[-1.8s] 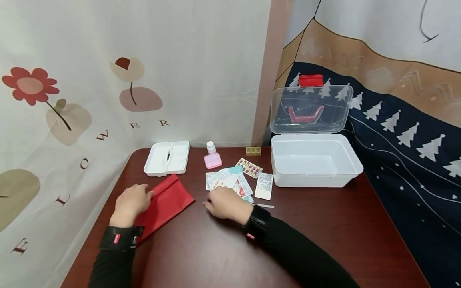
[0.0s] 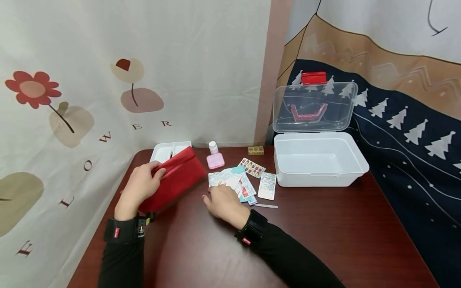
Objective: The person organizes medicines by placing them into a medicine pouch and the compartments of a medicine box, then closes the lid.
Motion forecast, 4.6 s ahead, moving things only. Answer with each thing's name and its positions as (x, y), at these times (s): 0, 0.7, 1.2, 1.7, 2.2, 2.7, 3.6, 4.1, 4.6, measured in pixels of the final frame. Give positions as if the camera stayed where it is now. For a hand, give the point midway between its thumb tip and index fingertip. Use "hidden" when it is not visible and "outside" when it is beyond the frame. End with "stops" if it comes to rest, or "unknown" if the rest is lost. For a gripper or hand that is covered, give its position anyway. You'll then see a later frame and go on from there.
red zip pouch: (173, 179) (185, 180) (186, 179) (190, 181) (189, 182) stops
left hand: (164, 170) (180, 172) (183, 175) (189, 176) (186, 176) (188, 175) (185, 174) (184, 174) (180, 173)
right hand: (206, 197) (192, 193) (188, 196) (195, 193) (201, 189) (204, 189) (210, 197) (216, 178) (238, 167)

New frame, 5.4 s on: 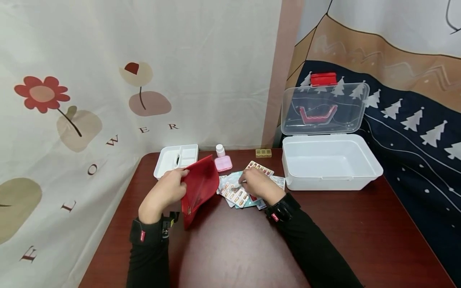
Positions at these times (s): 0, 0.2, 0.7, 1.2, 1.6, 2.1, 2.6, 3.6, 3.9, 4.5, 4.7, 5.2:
small blue-white bandage strip: (233, 179) (234, 177) (221, 170) (205, 183) (196, 187) hidden hidden hidden hidden hidden hidden hidden
blister pack of orange capsules: (236, 196) (236, 196) (236, 196) (236, 196) (236, 196) (236, 196) (236, 196) (233, 197) (244, 205) (236, 191) (227, 187) (207, 189)
right hand: (242, 184) (241, 177) (226, 172) (209, 186) (200, 191) (199, 192) (221, 179) (236, 196) (237, 194) (235, 179) (230, 177) (209, 181)

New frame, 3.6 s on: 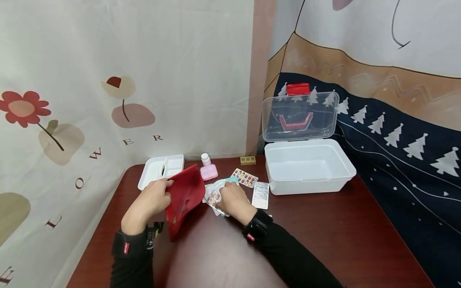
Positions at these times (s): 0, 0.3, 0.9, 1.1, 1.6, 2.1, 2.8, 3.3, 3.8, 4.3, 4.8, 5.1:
blister pack of orange capsules: (215, 200) (222, 205) (215, 191) (207, 188) (189, 191) (184, 200) (183, 207) stops
right hand: (222, 203) (222, 200) (220, 185) (214, 183) (194, 188) (185, 196) (190, 197) (217, 187) (232, 184) (234, 195) stops

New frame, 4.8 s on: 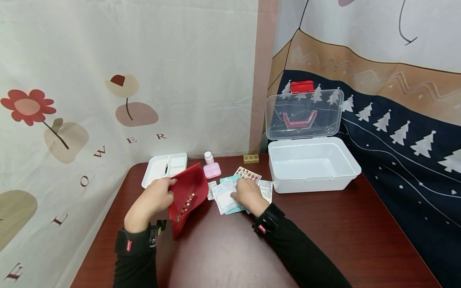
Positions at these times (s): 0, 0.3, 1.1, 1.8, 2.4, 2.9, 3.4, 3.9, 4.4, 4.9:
white gauze packet: (225, 197) (226, 197) (223, 181) (202, 189) (189, 194) (189, 196) stops
right hand: (237, 195) (236, 193) (233, 179) (213, 184) (196, 193) (197, 196) (212, 190) (236, 186) (244, 188) (246, 194)

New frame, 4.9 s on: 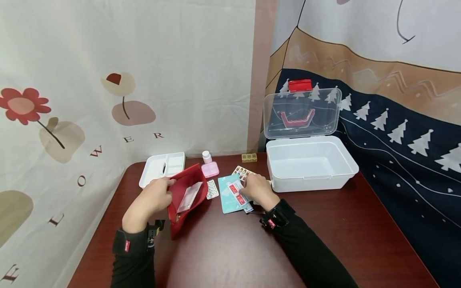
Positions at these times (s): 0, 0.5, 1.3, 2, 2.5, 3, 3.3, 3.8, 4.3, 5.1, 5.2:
red-and-white sachet: (238, 193) (238, 193) (236, 189) (214, 184) (188, 194) (181, 199) (181, 207) (183, 205) stops
right hand: (244, 193) (245, 194) (243, 185) (222, 182) (194, 192) (184, 200) (183, 202) (198, 193) (227, 180) (240, 190) (240, 191)

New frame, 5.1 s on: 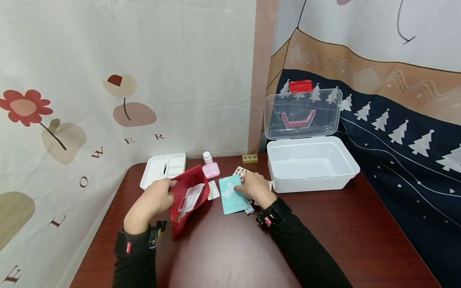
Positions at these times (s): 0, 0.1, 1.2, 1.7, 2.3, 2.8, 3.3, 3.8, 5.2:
teal flat packet: (232, 195) (232, 195) (235, 192) (226, 186) (197, 189) (190, 194) stops
right hand: (241, 191) (240, 192) (240, 184) (230, 180) (204, 183) (195, 189) (196, 191) (199, 189) (245, 200)

